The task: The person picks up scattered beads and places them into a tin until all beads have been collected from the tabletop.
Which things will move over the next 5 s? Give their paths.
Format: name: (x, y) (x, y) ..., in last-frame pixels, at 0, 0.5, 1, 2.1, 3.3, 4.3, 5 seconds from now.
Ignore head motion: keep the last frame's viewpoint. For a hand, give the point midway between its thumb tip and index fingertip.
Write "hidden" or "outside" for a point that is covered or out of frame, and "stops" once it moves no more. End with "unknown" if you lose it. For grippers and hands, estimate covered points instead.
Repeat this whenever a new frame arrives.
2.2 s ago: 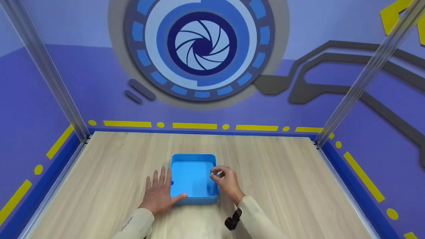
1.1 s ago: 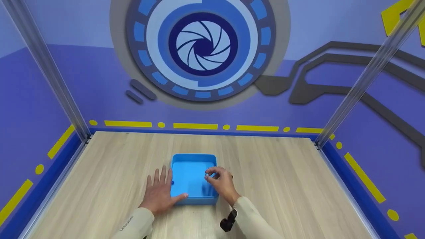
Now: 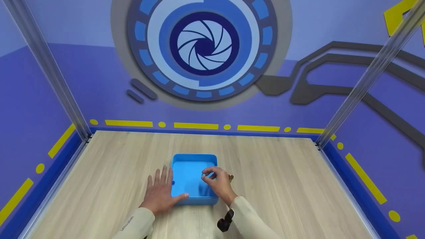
green glass bead: (203, 175) (202, 175) (201, 174) (174, 193) stops
right hand: (205, 177) (203, 177) (202, 176) (206, 175) (214, 173) (223, 172) (227, 172)

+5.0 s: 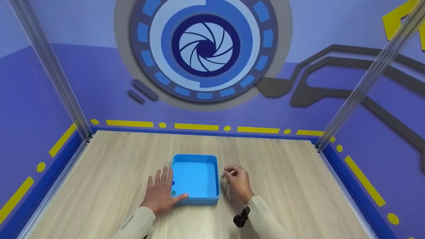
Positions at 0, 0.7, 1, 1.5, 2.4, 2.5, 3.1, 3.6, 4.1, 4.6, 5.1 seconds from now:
right hand: (227, 173) (229, 175) (230, 176) (230, 177) (227, 177) (226, 177) (226, 178) (225, 178) (225, 179) (225, 181) (222, 183)

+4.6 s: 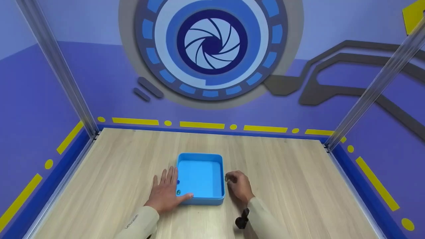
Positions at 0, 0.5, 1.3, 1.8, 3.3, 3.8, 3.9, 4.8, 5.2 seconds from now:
green glass bead: (228, 180) (228, 181) (227, 181) (228, 178) (234, 172) (235, 171) (237, 171) (233, 168) (229, 168)
right hand: (230, 181) (227, 182) (227, 181) (230, 179) (237, 174) (237, 172) (238, 172) (235, 169) (231, 170)

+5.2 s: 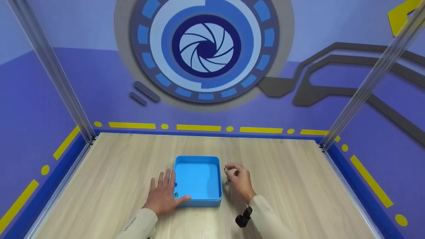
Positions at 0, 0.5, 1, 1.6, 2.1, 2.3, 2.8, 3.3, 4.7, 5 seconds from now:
green glass bead: (226, 169) (223, 170) (217, 170) (211, 172) (206, 172) (206, 172) (206, 172) (209, 172) (205, 173) (205, 174)
right hand: (228, 171) (225, 171) (219, 171) (214, 173) (212, 174) (211, 174) (210, 174) (209, 174) stops

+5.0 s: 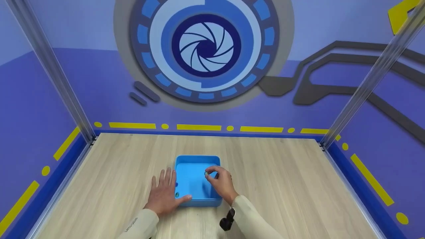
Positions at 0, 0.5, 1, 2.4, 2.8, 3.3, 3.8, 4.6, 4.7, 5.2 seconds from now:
green glass bead: (207, 173) (179, 193) stops
right hand: (208, 175) (209, 174) (211, 173) (220, 171) (222, 171) (225, 172) (226, 173) (230, 177) stops

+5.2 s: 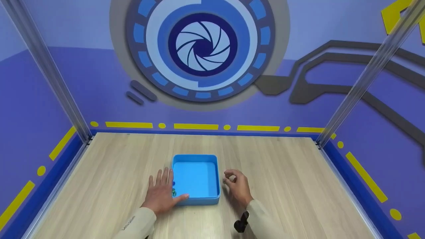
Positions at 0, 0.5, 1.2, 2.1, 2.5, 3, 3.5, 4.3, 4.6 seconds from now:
right hand: (227, 178) (227, 180) (227, 183) (227, 185) (227, 186) (226, 186) (225, 184) stops

